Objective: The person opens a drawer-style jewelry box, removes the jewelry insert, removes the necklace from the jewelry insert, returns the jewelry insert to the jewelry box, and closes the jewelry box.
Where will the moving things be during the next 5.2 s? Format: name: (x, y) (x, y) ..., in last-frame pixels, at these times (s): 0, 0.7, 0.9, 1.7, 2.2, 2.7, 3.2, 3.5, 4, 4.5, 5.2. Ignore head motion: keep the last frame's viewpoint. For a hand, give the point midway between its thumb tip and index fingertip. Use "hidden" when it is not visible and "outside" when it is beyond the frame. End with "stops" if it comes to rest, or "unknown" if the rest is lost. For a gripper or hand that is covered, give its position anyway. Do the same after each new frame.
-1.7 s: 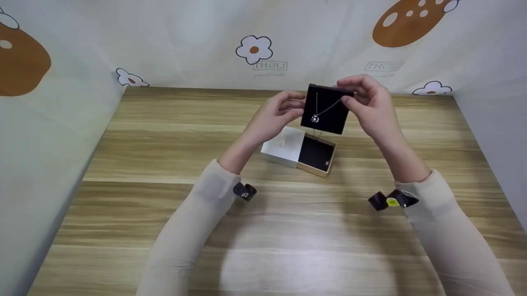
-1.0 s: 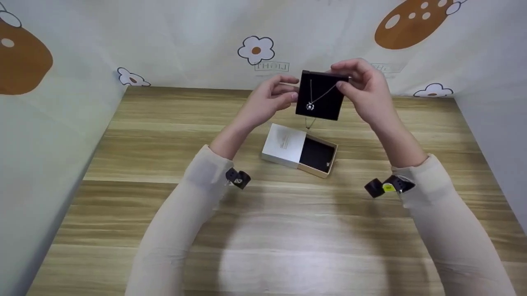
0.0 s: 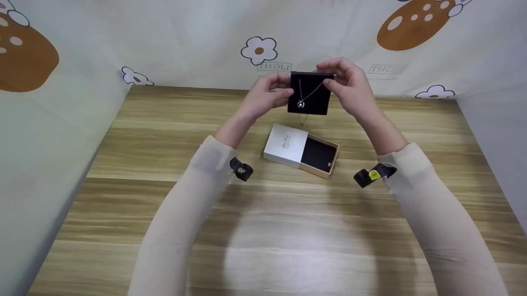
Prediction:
black square jewelry insert: (310, 93) (309, 98) (306, 97) (303, 94) (304, 93) (306, 94) (306, 95) (307, 98) (307, 101) stops
silver pendant necklace: (303, 101) (301, 106) (301, 105) (300, 101) (301, 100) (306, 102) (313, 104) (315, 107) stops
left hand: (291, 89) (292, 94) (291, 94) (288, 90) (292, 87) (295, 89) (297, 90) (299, 93) (300, 96) stops
right hand: (318, 77) (316, 80) (319, 76) (306, 80) (305, 83) (305, 84) (304, 86) (304, 89) (307, 90) (307, 93) (308, 95)

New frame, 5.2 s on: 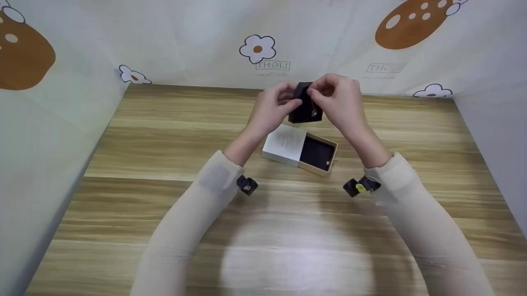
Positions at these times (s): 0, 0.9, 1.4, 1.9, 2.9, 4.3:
black square jewelry insert: (306, 103) (305, 106) (306, 110) (307, 122) (300, 126) (279, 108)
silver pendant necklace: (314, 109) (312, 110) (313, 110) (317, 115) (315, 113) (305, 95)
left hand: (299, 98) (298, 102) (297, 106) (296, 117) (286, 121) (260, 106)
right hand: (307, 93) (307, 94) (307, 91) (309, 87) (326, 79) (346, 72)

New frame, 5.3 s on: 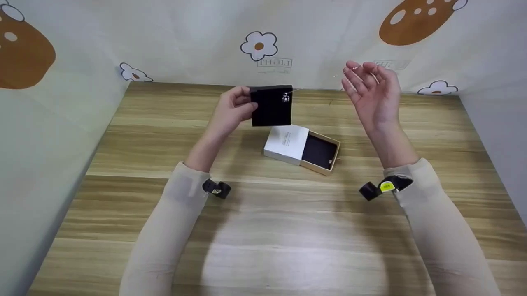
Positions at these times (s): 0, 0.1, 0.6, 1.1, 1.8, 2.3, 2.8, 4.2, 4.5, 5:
black square jewelry insert: (271, 105) (270, 105) (277, 107) (284, 107) (290, 105) (292, 101) (296, 102) (300, 110) stops
silver pendant necklace: (305, 88) (304, 88) (309, 96) (308, 105) (307, 115) (309, 111) (312, 115) (316, 110) stops
left hand: (252, 104) (252, 105) (258, 105) (266, 105) (272, 103) (274, 101) (281, 103) (289, 110) stops
right hand: (366, 69) (368, 69) (358, 67) (347, 70) (323, 88) (314, 92) (312, 93) (308, 99) stops

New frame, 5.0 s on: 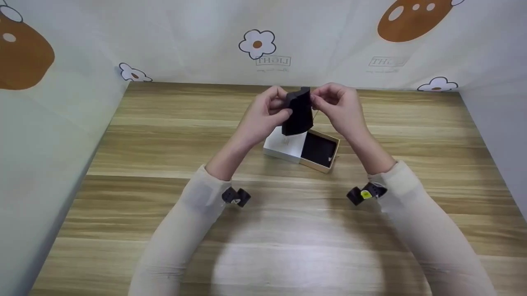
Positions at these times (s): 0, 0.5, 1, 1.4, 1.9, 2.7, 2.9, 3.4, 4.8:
black square jewelry insert: (297, 111) (295, 109) (296, 111) (295, 112) (296, 114) (295, 119) (295, 119) (297, 124) (293, 126)
silver pendant necklace: (315, 112) (314, 111) (324, 117) (323, 120) (321, 122) (324, 123) (324, 119) (331, 119) (333, 104)
left hand: (287, 110) (282, 109) (277, 110) (279, 111) (280, 113) (278, 116) (278, 117) (278, 120) (275, 122)
right hand: (307, 100) (314, 101) (317, 97) (314, 98) (312, 101) (315, 98) (316, 97) (322, 94) (351, 69)

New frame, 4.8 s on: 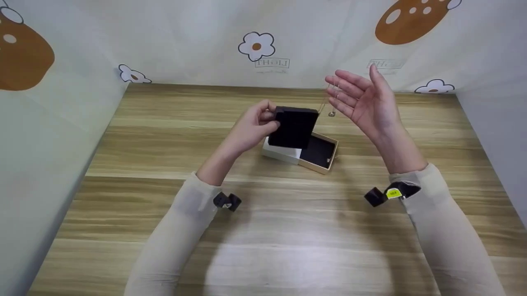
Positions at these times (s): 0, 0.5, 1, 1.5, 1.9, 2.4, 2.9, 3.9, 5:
black square jewelry insert: (292, 127) (292, 127) (291, 126) (290, 127) (291, 127) (290, 127) (288, 127) (284, 118) (276, 114)
silver pendant necklace: (332, 105) (337, 101) (346, 96) (358, 93) (367, 93) (377, 94) (392, 94) (407, 98) (394, 108)
left hand: (274, 123) (273, 124) (272, 123) (271, 122) (272, 122) (272, 123) (270, 122) (265, 114) (258, 109)
right hand: (349, 71) (358, 67) (371, 59) (387, 55) (399, 55) (412, 56) (429, 57) (441, 64) (420, 79)

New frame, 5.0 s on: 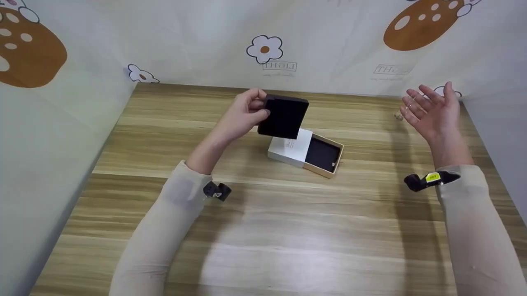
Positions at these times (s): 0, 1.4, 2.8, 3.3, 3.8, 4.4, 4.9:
silver pendant necklace: (400, 113) (383, 126) (375, 127) (371, 126) (372, 130) stops
right hand: (428, 86) (405, 99) (392, 98) (390, 98) (392, 105) (395, 110) (386, 121)

